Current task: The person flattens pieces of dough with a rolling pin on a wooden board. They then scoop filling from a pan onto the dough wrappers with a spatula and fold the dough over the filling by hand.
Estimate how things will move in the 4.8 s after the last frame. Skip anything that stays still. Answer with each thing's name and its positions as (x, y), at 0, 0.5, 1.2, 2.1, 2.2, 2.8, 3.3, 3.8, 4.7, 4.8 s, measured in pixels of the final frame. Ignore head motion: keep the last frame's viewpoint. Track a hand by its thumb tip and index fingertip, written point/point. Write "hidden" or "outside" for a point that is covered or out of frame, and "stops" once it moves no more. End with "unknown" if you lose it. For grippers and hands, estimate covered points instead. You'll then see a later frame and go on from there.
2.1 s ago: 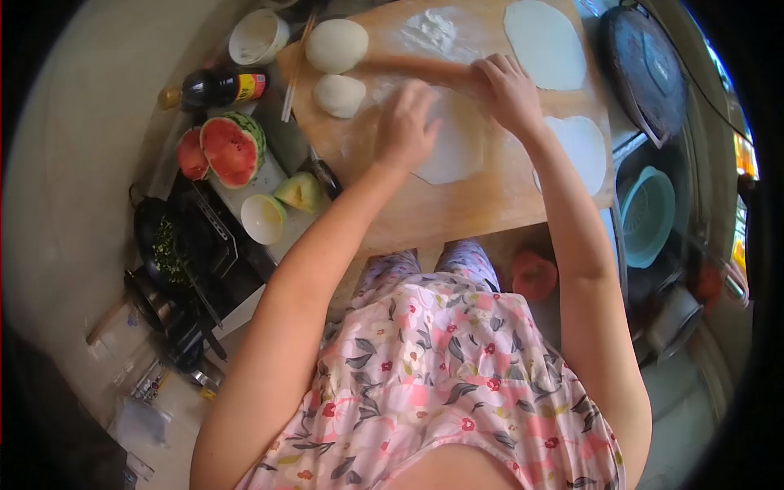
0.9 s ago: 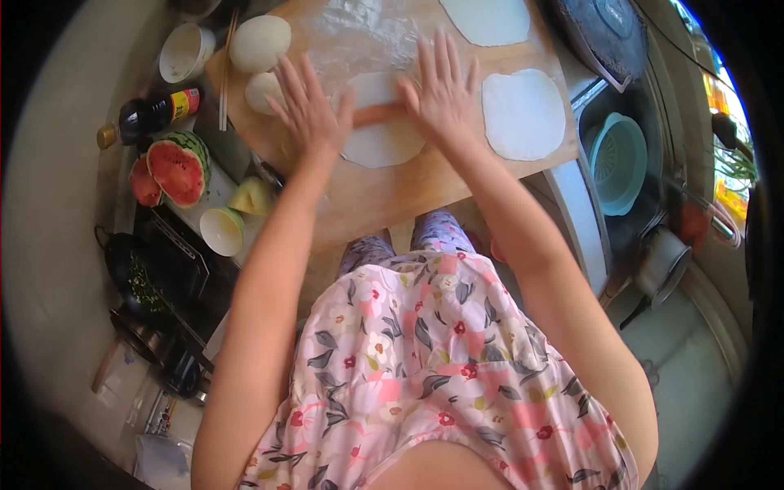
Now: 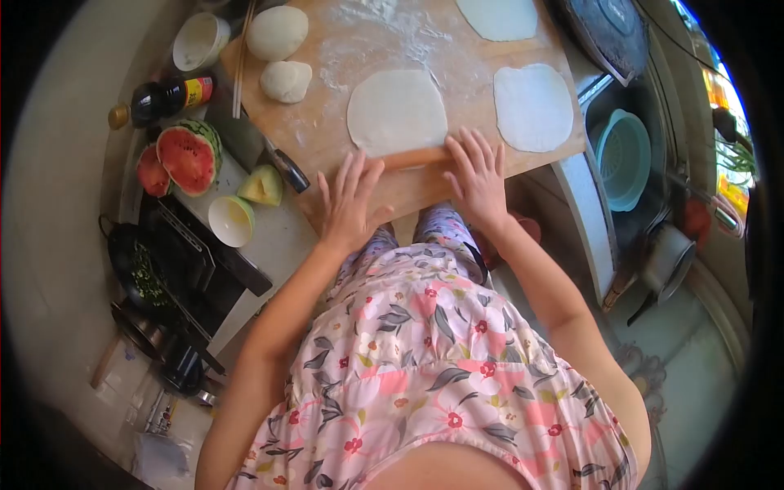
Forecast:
wooden rolling pin: (412, 158) (407, 127) (373, 41) (387, 133) (397, 136) (403, 156) (378, 111) (351, 67) (343, 41) (334, 46)
round flat dough wrapper: (397, 115) (397, 115) (400, 105) (376, 115) stops
left hand: (396, 207)/(373, 159) (376, 140)/(355, 105) (387, 93)/(380, 76) (341, 149)/(307, 129) (366, 141)/(332, 111) (391, 191)/(352, 158) (352, 120)/(315, 91) (313, 40)/(270, 15) (343, 99)/(317, 86) (344, 103)/(327, 99)
right hand: (449, 173)/(451, 138) (447, 131)/(455, 100) (416, 38)/(405, 21) (428, 140)/(417, 119) (417, 127)/(412, 98) (437, 162)/(438, 125) (414, 90)/(415, 54) (374, 47)/(364, 31) (391, 67)/(391, 57) (383, 68)/(383, 60)

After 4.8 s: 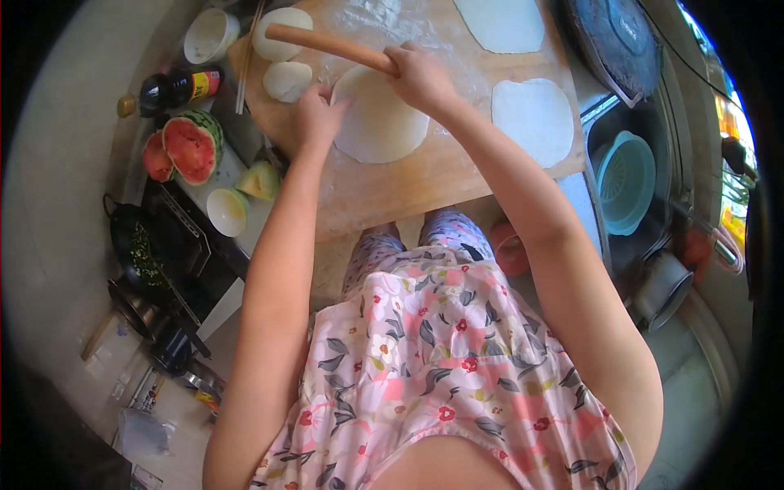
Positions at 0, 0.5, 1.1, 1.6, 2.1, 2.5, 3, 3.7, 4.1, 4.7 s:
wooden rolling pin: (343, 48) (388, 90) (398, 148) (368, 79) (440, 60) (484, 86) (452, 91) (396, 114) (367, 126) (345, 96)
round flat dough wrapper: (380, 115) (393, 146) (376, 139) stops
left hand: (350, 105)/(333, 99) (353, 153)/(347, 152) (374, 162)/(341, 132) (327, 99)/(283, 75) (376, 64)/(357, 37) (376, 15)/(369, 15) (434, 112)/(395, 73) (379, 173)/(359, 139) (327, 111)/(285, 94) (303, 61)/(256, 49)
right hand: (390, 73)/(391, 65) (433, 123)/(431, 115) (432, 142)/(434, 107) (424, 83)/(414, 64) (466, 119)/(471, 104) (499, 148)/(503, 132) (481, 150)/(485, 136) (451, 139)/(447, 115) (401, 99)/(389, 66) (371, 53)/(365, 18)

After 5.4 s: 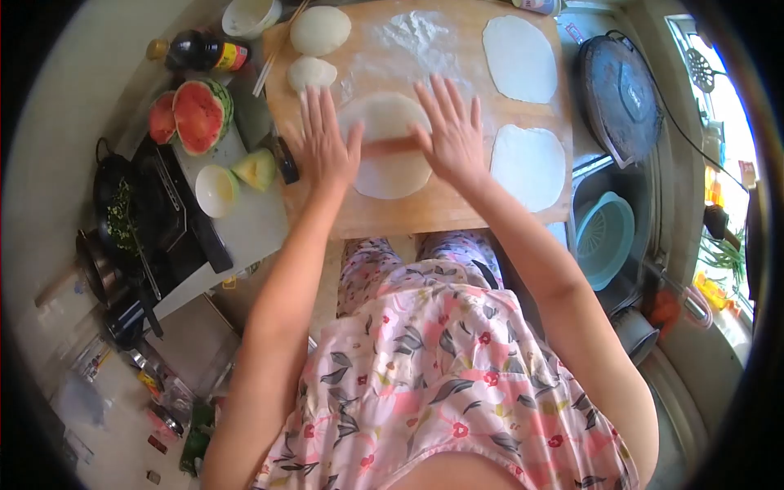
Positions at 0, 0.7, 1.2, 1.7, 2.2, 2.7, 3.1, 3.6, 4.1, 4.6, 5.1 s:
wooden rolling pin: (390, 146) (394, 201) (400, 38) (407, 45) stops
round flat dough wrapper: (386, 143) (386, 143) (386, 143) (390, 149) (412, 148) (346, 91) (337, 116) (361, 115) (303, 182) (401, 156) (399, 160)
left hand: (366, 123)/(322, 89) (338, 202)/(329, 179) (360, 202)/(349, 171) (358, 127)/(346, 119) (450, 215)/(438, 198) (305, 94)/(331, 68) (305, 97)/(327, 72) (231, 94)/(357, 49) (205, 176)/(289, 129) (320, 126)/(379, 125) (363, 177)/(351, 159)
right hand: (410, 128)/(420, 85) (459, 209)/(454, 191) (433, 76)/(439, 57) (397, 161)/(395, 149) (460, 122)/(411, 111) (294, 187)/(293, 121) (325, 130)/(322, 83) (351, 232)/(332, 202) (401, 180)/(382, 141) (462, 119)/(435, 121) (439, 191)/(433, 189)

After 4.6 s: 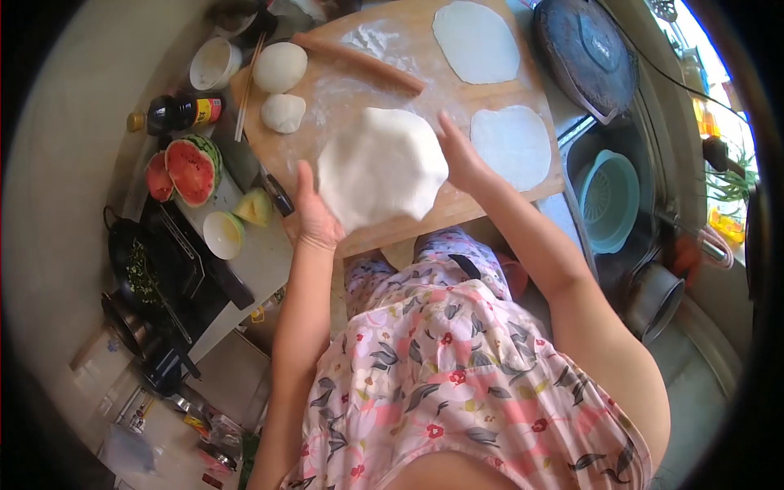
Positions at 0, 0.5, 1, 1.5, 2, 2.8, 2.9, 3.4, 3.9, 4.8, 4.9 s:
wooden rolling pin: (360, 62) (360, 62) (360, 62) (360, 62) (358, 58) (364, 131) (368, 138) (380, 174) (391, 224) (315, 68) (319, 74)
left hand: (295, 161)/(351, 145) (352, 195)/(338, 180) (352, 207)/(322, 190) (357, 176)/(319, 155) (414, 252)/(431, 224) (323, 93)/(277, 75) (327, 111)/(279, 96) (354, 157)/(315, 129) (371, 256)/(347, 223) (309, 276)/(273, 259) (302, 224)/(297, 202)
right hand: (429, 119)/(406, 127) (426, 192)/(421, 192) (432, 196)/(441, 191) (379, 217)/(359, 191) (387, 80)/(389, 69) (373, 73)/(381, 35) (379, 90)/(386, 50) (398, 153)/(399, 112) (437, 220)/(423, 203) (314, 115)/(315, 77) (296, 165)/(281, 122)

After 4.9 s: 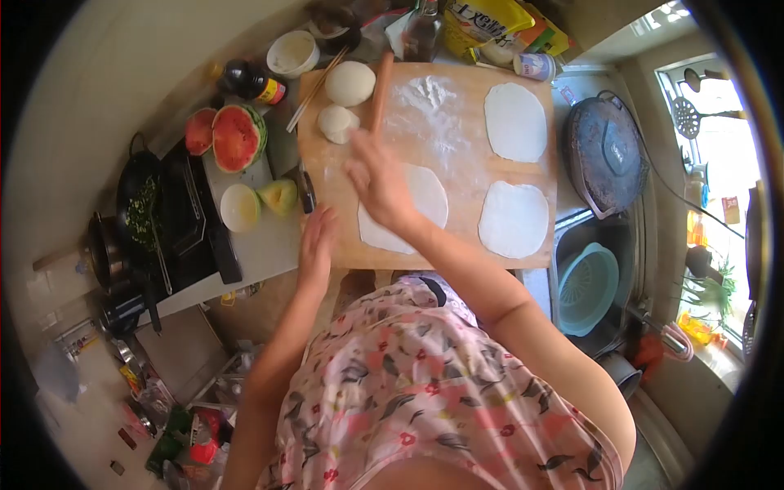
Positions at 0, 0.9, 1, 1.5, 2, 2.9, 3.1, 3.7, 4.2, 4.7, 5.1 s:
metal spatula: (162, 255) (162, 255) (162, 255) (162, 255) (140, 206) (111, 188) (118, 215) (155, 209) (152, 216) (155, 222) (222, 228)
left hand: (330, 223)/(328, 204) (427, 174)/(405, 132) (384, 195)/(366, 151) (227, 335)/(204, 325) (199, 344)/(183, 338) (235, 367)/(225, 365) (215, 352)/(205, 348) (219, 340)/(215, 335) (205, 323)/(207, 319) (210, 318)/(211, 311) (207, 309)/(208, 300)
right hand: (348, 171)/(350, 132) (498, 91)/(463, 71) (491, 100)/(494, 55) (203, 260)/(208, 238) (151, 209)/(148, 196) (101, 171)/(104, 166) (102, 195)/(104, 189) (157, 208)/(164, 203) (156, 227)/(167, 218) (167, 236)/(175, 236) (255, 275)/(266, 276)

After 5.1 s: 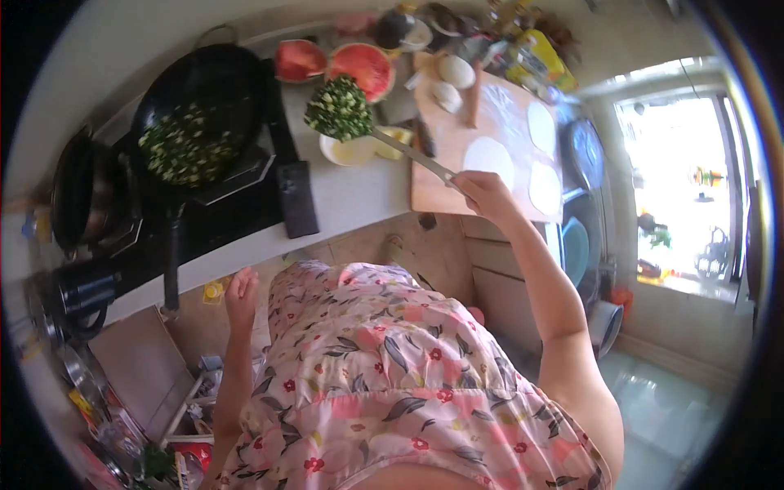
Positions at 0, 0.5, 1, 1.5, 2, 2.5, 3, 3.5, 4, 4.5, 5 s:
metal spatula: (387, 140) (530, 189) (525, 181) (534, 169) (528, 184) (391, 80) (260, 86) (206, 129) (225, 130) (346, 108) (547, 203)
left hand: (254, 278)/(250, 269) (352, 249)/(346, 238) (366, 259)/(359, 247) (372, 258)/(364, 247) (357, 256)/(349, 246) (289, 276)/(283, 267) (247, 319)/(245, 313) (236, 319)/(235, 314) (232, 310)/(230, 304) (248, 292)/(248, 287) (297, 261)/(290, 255)
right hand: (456, 180)/(450, 188) (550, 229)/(549, 231) (549, 217)/(551, 214) (553, 210)/(555, 210) (546, 222)/(544, 228) (455, 133)/(453, 141) (291, 52)/(305, 43) (252, 129)/(261, 112) (275, 139)/(282, 127) (416, 149)/(408, 138) (555, 253)/(556, 246)

